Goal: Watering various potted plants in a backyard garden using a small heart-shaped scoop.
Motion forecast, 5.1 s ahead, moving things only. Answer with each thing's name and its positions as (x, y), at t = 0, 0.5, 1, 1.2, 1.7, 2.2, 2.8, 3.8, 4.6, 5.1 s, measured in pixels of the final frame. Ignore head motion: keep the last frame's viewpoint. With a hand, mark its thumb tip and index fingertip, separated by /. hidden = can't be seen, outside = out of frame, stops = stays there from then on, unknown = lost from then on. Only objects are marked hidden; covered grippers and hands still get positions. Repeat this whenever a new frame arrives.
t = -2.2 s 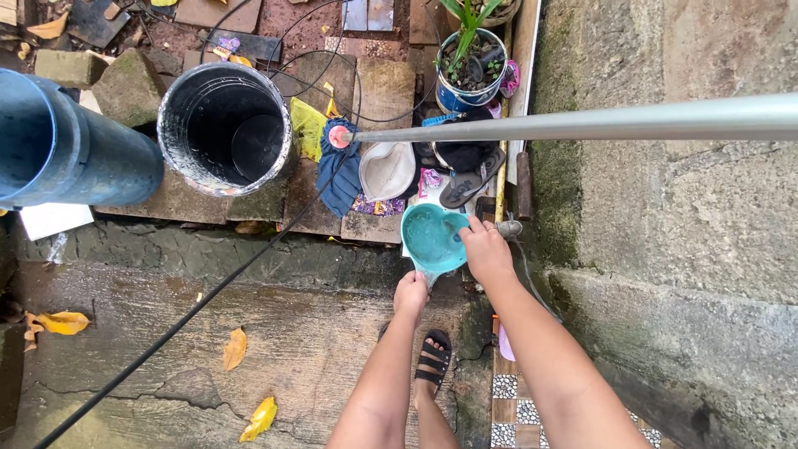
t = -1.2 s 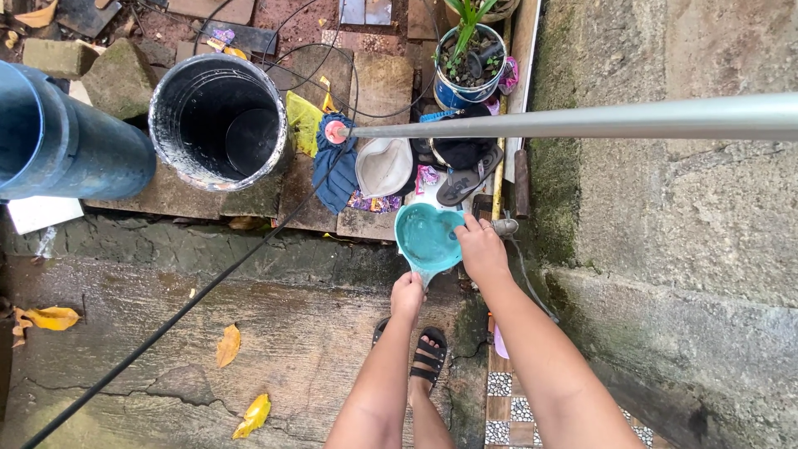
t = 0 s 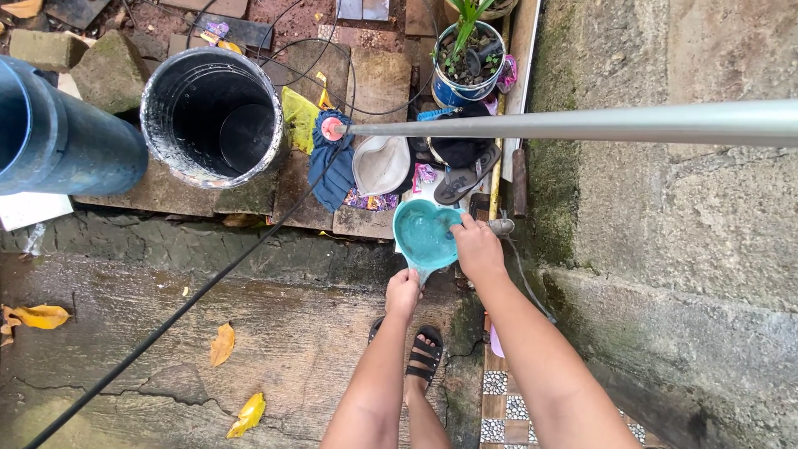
teal heart-shaped water scoop: (425, 234) (426, 238) (410, 240) (423, 235) (369, 265) (324, 319) outside outside outside outside
left hand: (415, 268)/(425, 276) (411, 271)/(420, 277) (405, 278)/(409, 283) (412, 276)/(415, 281) (368, 298)/(378, 306) (330, 360)/(345, 377) outside outside outside outside
right hand: (464, 240)/(455, 231) (451, 238)/(467, 207) (410, 278)/(400, 242) (403, 282)/(388, 252) (385, 286)/(366, 252) (336, 354)/(299, 326) outside outside outside outside

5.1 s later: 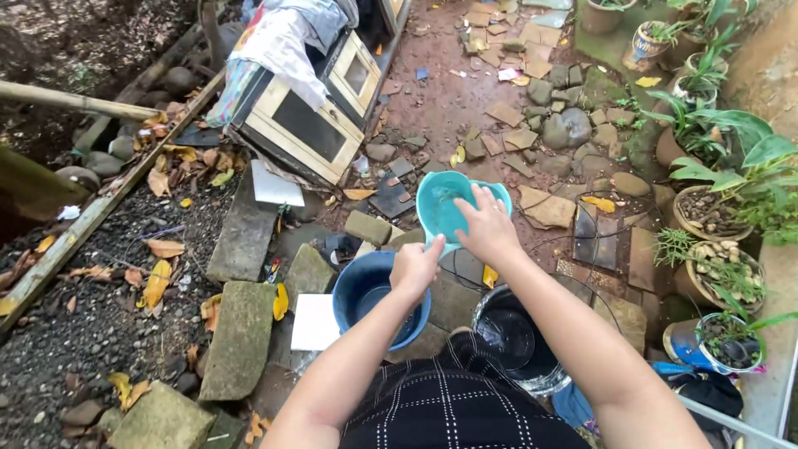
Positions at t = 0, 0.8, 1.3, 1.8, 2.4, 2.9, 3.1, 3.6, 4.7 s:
teal heart-shaped water scoop: (453, 208) (476, 73) (510, 25) (529, 25) (524, 11) outside outside outside outside
left hand: (443, 240)/(437, 268) (469, 98)/(467, 125) (503, 49)/(497, 76) (520, 46)/(513, 73) (515, 29)/(508, 53) outside/(479, 13) outside outside outside
right hand: (458, 235)/(457, 200) (482, 101)/(479, 79) (512, 62)/(511, 44) (532, 56)/(531, 39) (525, 43)/(526, 26) outside outside outside outside

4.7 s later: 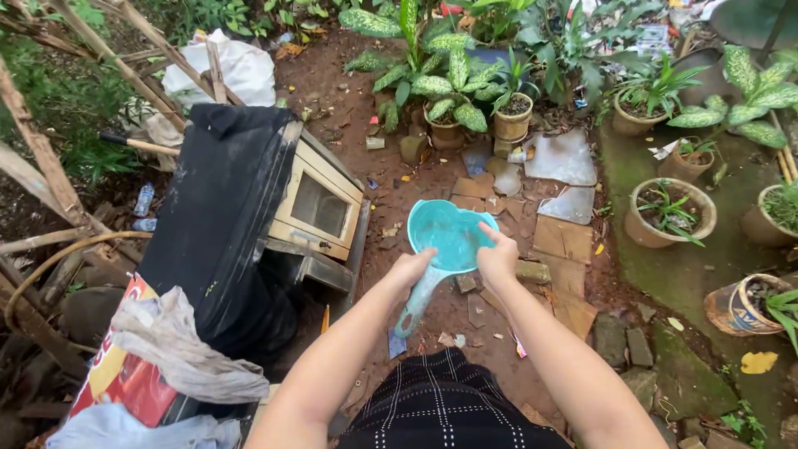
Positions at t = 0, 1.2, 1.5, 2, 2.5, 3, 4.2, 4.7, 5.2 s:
teal heart-shaped water scoop: (449, 237) (460, 66) (460, 44) (478, 17) (477, 10) (472, 13) (442, 27) (440, 35) (459, 22)
left hand: (436, 252)/(434, 267) (450, 71)/(452, 55) (455, 55)/(454, 41) (477, 21)/(471, 13) (472, 15)/(471, 9) (470, 18)/(462, 13) (439, 33)/(427, 29) (440, 38)/(428, 38) (456, 27)/(447, 25)
right hand: (487, 254)/(481, 223) (476, 68)/(479, 61) (476, 22)/(480, 18) outside (483, 12)/(479, 27) outside/(483, 4) outside (465, 9)/(453, 23) (475, 13)/(466, 23)

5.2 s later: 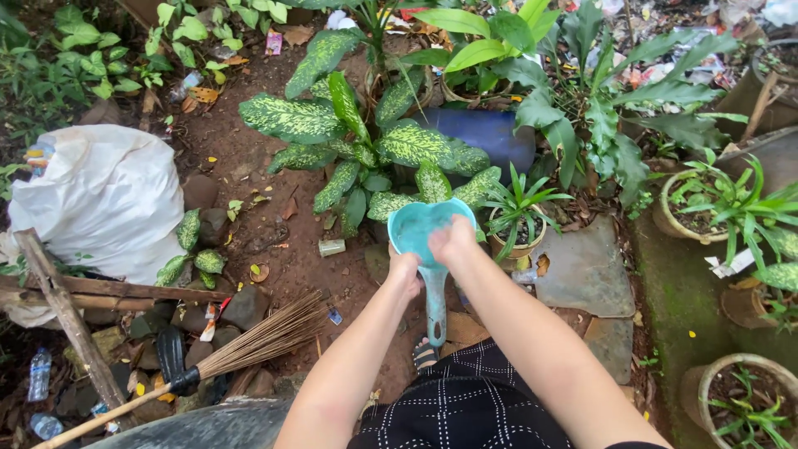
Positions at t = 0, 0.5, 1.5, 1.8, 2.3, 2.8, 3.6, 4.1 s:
teal heart-shaped water scoop: (425, 233) (466, 241) (439, 233) (437, 236) (439, 237) (441, 236) (439, 235) (436, 244)
left hand: (420, 255)/(403, 233) (460, 269)/(444, 239) (438, 259)/(421, 231) (438, 260)/(421, 233) (441, 259)/(419, 233) (441, 259)/(418, 232) (438, 257)/(421, 229) (433, 265)/(415, 241)
right hand: (452, 213)/(438, 215) (494, 220)/(483, 230) (469, 202)/(459, 216) (476, 177)/(450, 179) (474, 184)/(450, 190) (474, 193)/(451, 199) (470, 192)/(460, 204) (476, 175)/(452, 179)

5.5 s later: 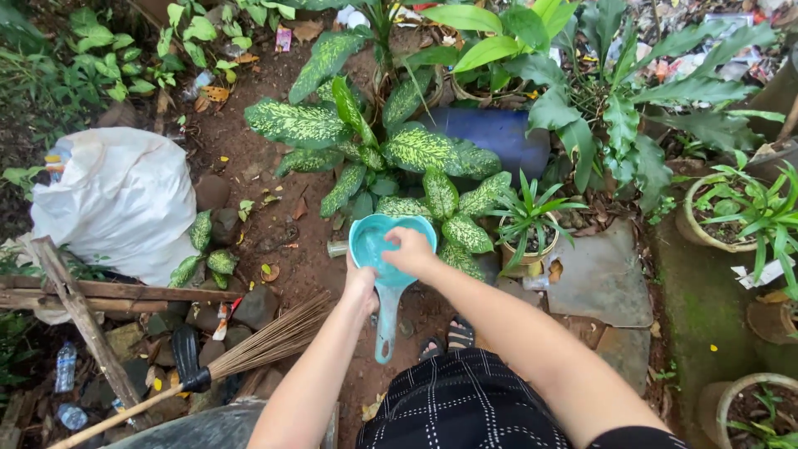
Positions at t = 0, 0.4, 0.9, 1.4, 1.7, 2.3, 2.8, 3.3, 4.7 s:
teal heart-shaped water scoop: (387, 252) (402, 235) (378, 217) (357, 201) (353, 205) (363, 198) (358, 191) (363, 188) (364, 200)
left hand: (377, 276)/(355, 241) (393, 255)/(371, 223) (364, 234)/(351, 202) (344, 217)/(335, 186) (335, 219)/(322, 188) (347, 215)/(333, 189) (340, 207)/(326, 179) (350, 204)/(334, 179) (347, 215)/(333, 186)
right hand: (382, 255)/(387, 240) (407, 206)/(406, 203) (400, 177)/(392, 168) (362, 209)/(361, 201) (390, 157)/(395, 162) (366, 212)/(358, 206) (408, 168)/(404, 165) (379, 200)/(369, 196) (375, 189)/(373, 174)

